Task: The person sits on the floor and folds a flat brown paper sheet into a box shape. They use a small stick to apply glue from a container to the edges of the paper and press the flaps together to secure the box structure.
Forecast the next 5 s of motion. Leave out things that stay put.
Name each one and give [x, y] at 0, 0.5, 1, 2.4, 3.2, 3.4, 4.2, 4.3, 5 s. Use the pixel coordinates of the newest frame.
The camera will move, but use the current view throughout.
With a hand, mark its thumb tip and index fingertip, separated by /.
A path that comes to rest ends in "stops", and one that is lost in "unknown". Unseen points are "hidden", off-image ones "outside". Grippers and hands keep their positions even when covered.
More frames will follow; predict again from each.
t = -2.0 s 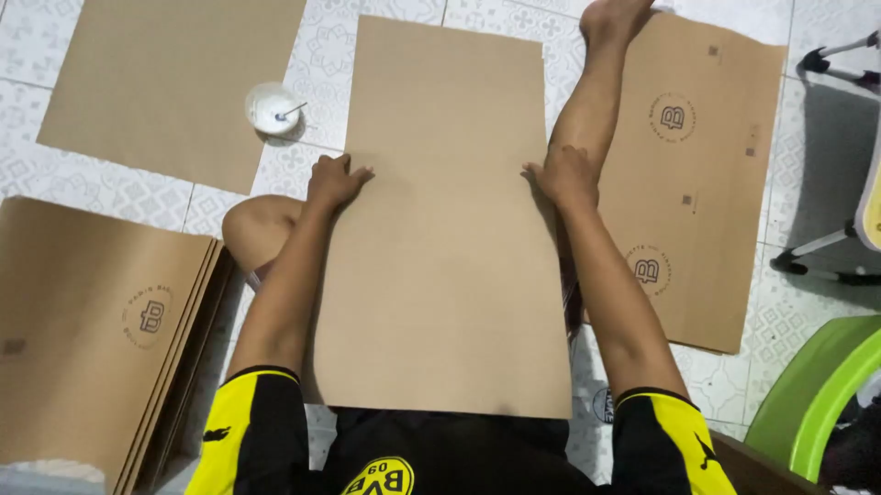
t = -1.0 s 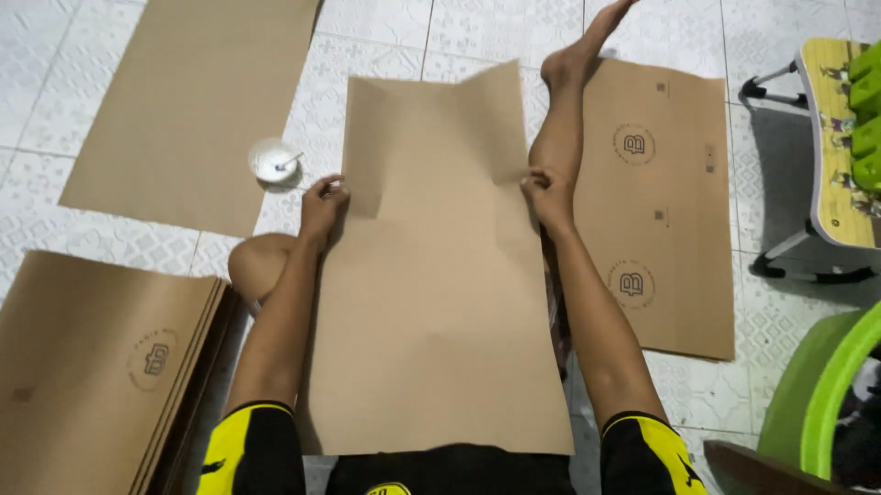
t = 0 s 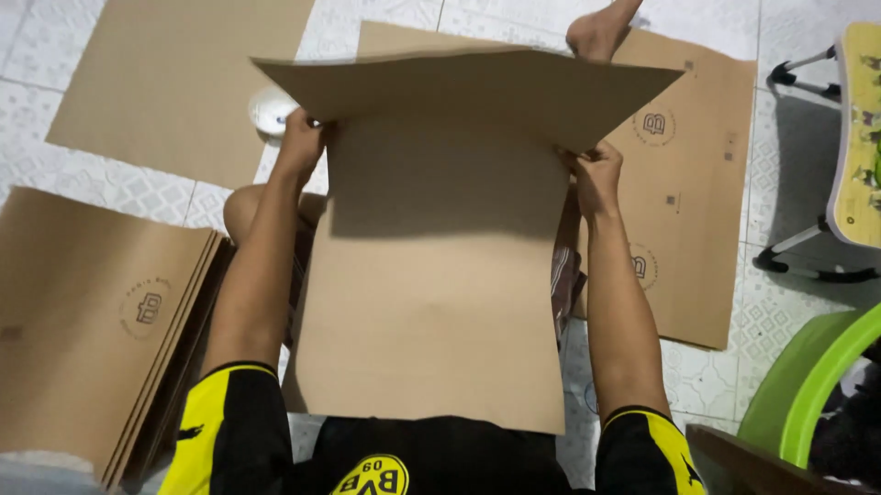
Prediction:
brown paper sheet with printed logo: [440, 227] [424, 255] [418, 260] [425, 253] [443, 250] [446, 250] [422, 237] stops
left hand: [342, 121]/[340, 104] [328, 136]/[326, 144] [295, 134]/[304, 126] [430, 182]/[429, 147] [479, 181]/[487, 168] [480, 167]/[480, 164] [304, 139]/[272, 118] [306, 144]/[280, 105] [311, 149]/[305, 134]
right hand: [558, 152]/[564, 139] [566, 156]/[551, 158] [452, 194]/[440, 155] [522, 209]/[530, 180] [576, 199]/[587, 185] [585, 195]/[588, 191] [596, 196]/[615, 182] [597, 205]/[609, 179] [491, 174]/[492, 168]

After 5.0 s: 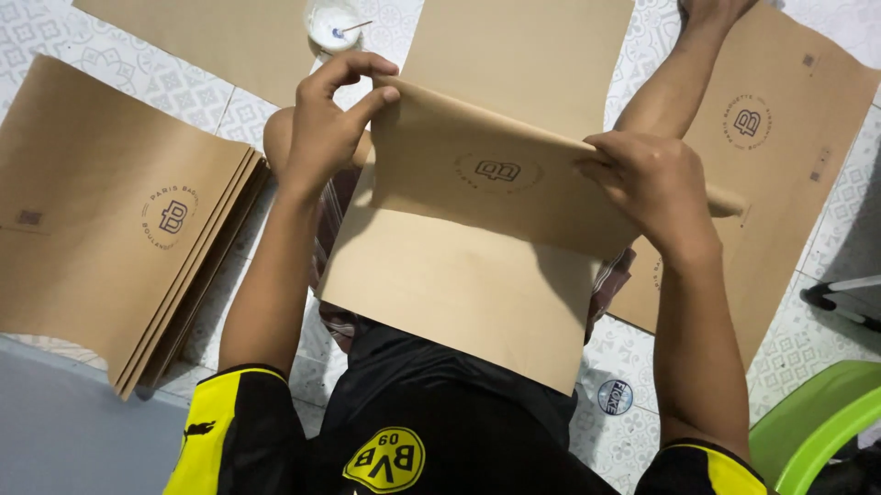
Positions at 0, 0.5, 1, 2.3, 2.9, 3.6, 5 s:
brown paper sheet with printed logo: [489, 220] [494, 215] [499, 196] [559, 126] [553, 107] [508, 99] [556, 96]
left hand: [392, 90]/[389, 70] [414, 82]/[410, 62] [470, 54]/[463, 59] [614, 60]/[623, 31] [471, 19]/outside [438, 22]/[447, 6] [561, 10]/[551, 10]
right hand: [587, 161]/[590, 153] [537, 135]/[549, 121] [579, 145]/[601, 117] [676, 104]/[705, 91] [721, 119]/[757, 114] [640, 101]/[663, 72] [690, 90]/[711, 77]

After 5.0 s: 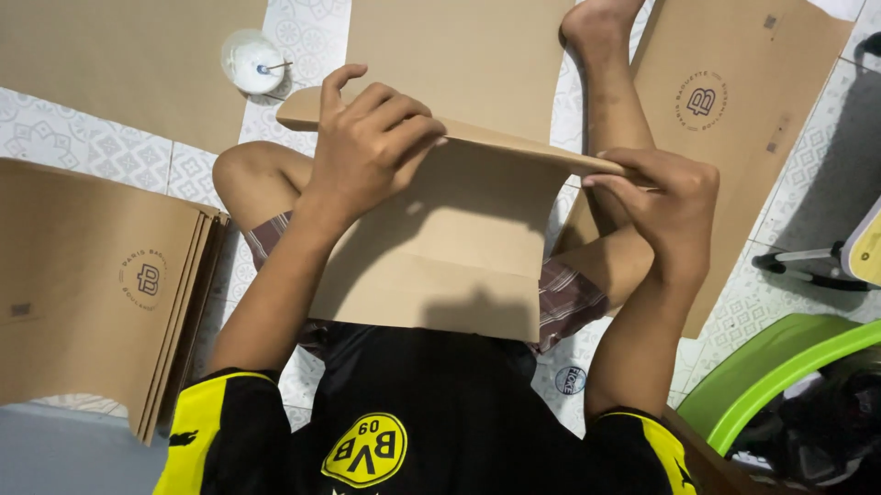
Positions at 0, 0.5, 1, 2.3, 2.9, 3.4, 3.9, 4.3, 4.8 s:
brown paper sheet with printed logo: [454, 199] [464, 206] [483, 205] [455, 182] [452, 182] [470, 197] [445, 185] [434, 183] [426, 186]
left hand: [445, 125]/[433, 131] [514, 155]/[511, 128] [538, 138]/[529, 145] [617, 186]/[611, 179] [647, 193]/[645, 186] [491, 132]/[479, 110] [374, 93]/[363, 86] [333, 70]/[338, 64] [364, 77]/[350, 64]
right hand: [583, 175]/[602, 162] [590, 178]/[614, 164] [595, 168]/[624, 166] [588, 175]/[656, 157] [593, 171]/[656, 158] [641, 188]/[681, 186] [639, 183]/[653, 178] [534, 147]/[540, 125] [465, 109]/[456, 103]

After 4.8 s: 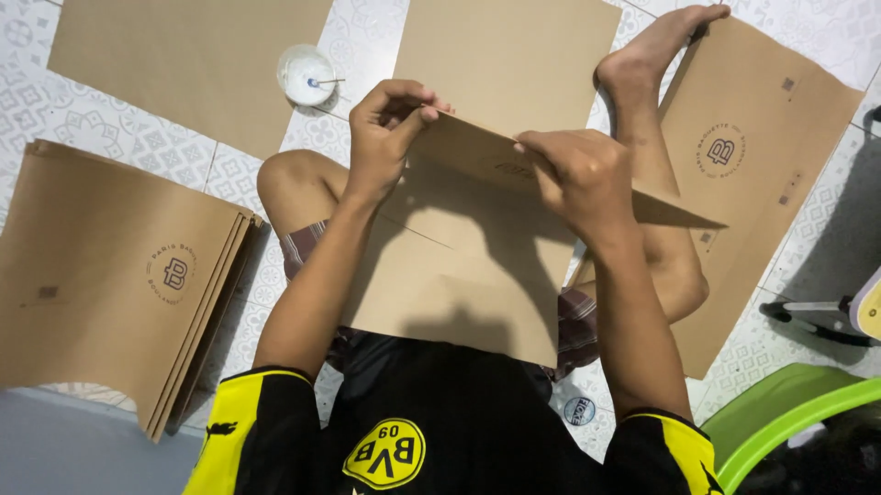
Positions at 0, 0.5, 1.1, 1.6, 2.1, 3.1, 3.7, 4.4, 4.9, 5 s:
brown paper sheet with printed logo: [482, 213] [466, 219] [466, 228] [496, 197] [509, 172] [479, 193] [482, 199] [489, 211] [460, 206] [452, 208]
left hand: [437, 109]/[426, 96] [431, 118]/[423, 117] [436, 134]/[425, 134] [381, 61]/[364, 72] outside [367, 193]/[387, 186] [382, 188]/[385, 181] [384, 131]/[357, 98] [387, 126]/[389, 111] [380, 136]/[385, 118]
right hand: [527, 147]/[521, 141] [465, 134]/[472, 135] [453, 136]/[442, 135] [682, 157]/[676, 153] [760, 122]/[758, 130] [577, 259]/[575, 243] [614, 233]/[604, 229] [682, 208]/[697, 195] [440, 228]/[460, 145] [434, 213]/[448, 147]

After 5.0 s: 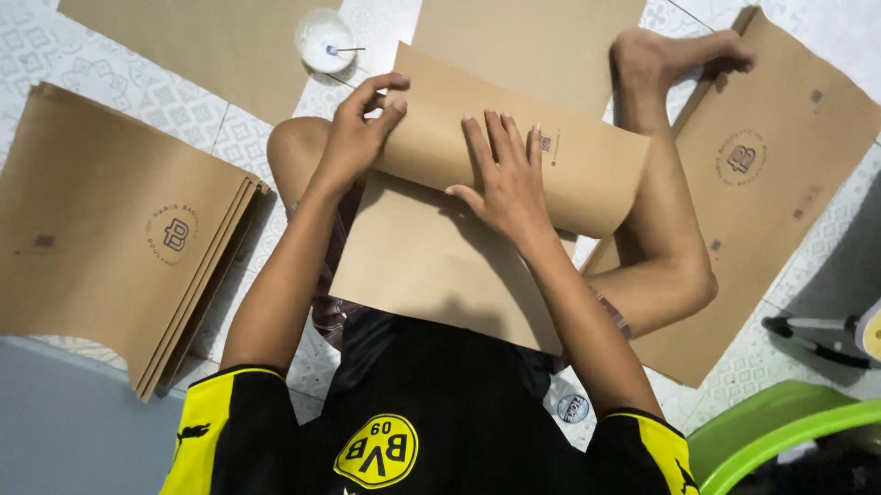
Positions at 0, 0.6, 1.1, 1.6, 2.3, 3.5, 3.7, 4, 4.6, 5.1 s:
brown paper sheet with printed logo: [468, 186] [453, 192] [459, 192] [475, 195] [490, 199] [498, 198] [501, 197] [502, 198] stops
left hand: [401, 102]/[407, 84] [406, 158]/[400, 141] [403, 152]/[404, 149] [484, 193]/[485, 177] [505, 193]/[505, 187] [548, 199]/[544, 191] [552, 200]/[549, 199] [565, 207]/[560, 205] [582, 215]/[577, 213] [597, 221]/[591, 218]
right hand: [448, 190]/[469, 121] [458, 182]/[457, 152] [468, 188]/[464, 162] [498, 192]/[502, 190] [544, 211]/[548, 193] [589, 216]/[607, 204] [587, 219]/[605, 205] [588, 222]/[604, 209] [582, 227]/[597, 213] [578, 228]/[611, 192]

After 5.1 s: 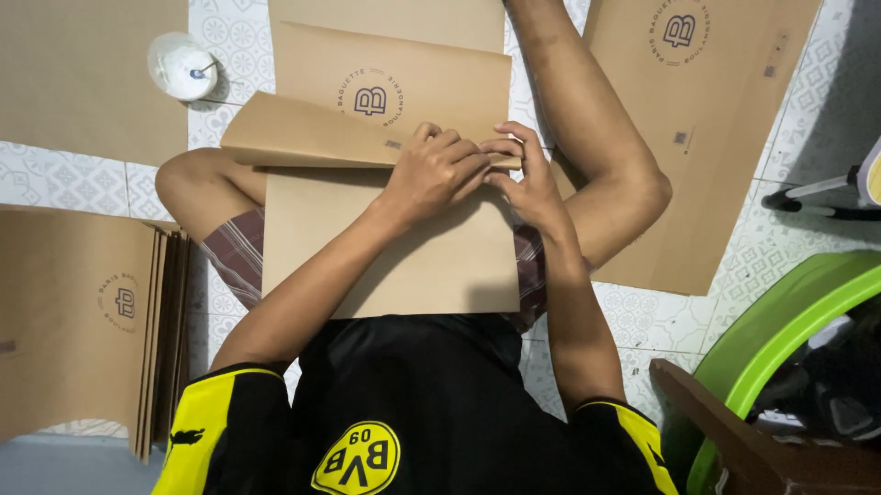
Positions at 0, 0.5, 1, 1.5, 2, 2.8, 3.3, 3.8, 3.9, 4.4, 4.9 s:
brown paper sheet with printed logo: [388, 170] [392, 171] [378, 173] [379, 173] [382, 173] [375, 167] [387, 163] [389, 143] [390, 140] [395, 65] [399, 65]
left hand: [486, 166]/[482, 164] [517, 171]/[513, 164] [494, 168]/[488, 166] [386, 169]/[379, 168] [307, 169]/[303, 168] [265, 208]/[262, 201] [283, 190]/[262, 152] [289, 170]/[282, 144] [290, 159]/[286, 133] [294, 89]/[282, 62] [311, 118]/[303, 91]
right hand: [482, 177]/[497, 128] [501, 169]/[515, 137] [494, 167]/[506, 161] [498, 167]/[510, 162] [523, 163]/[536, 158] [519, 193]/[510, 180] [512, 183]/[526, 158] [505, 160]/[518, 139] [506, 150]/[517, 128] [500, 71]/[517, 37] [491, 93]/[522, 41]

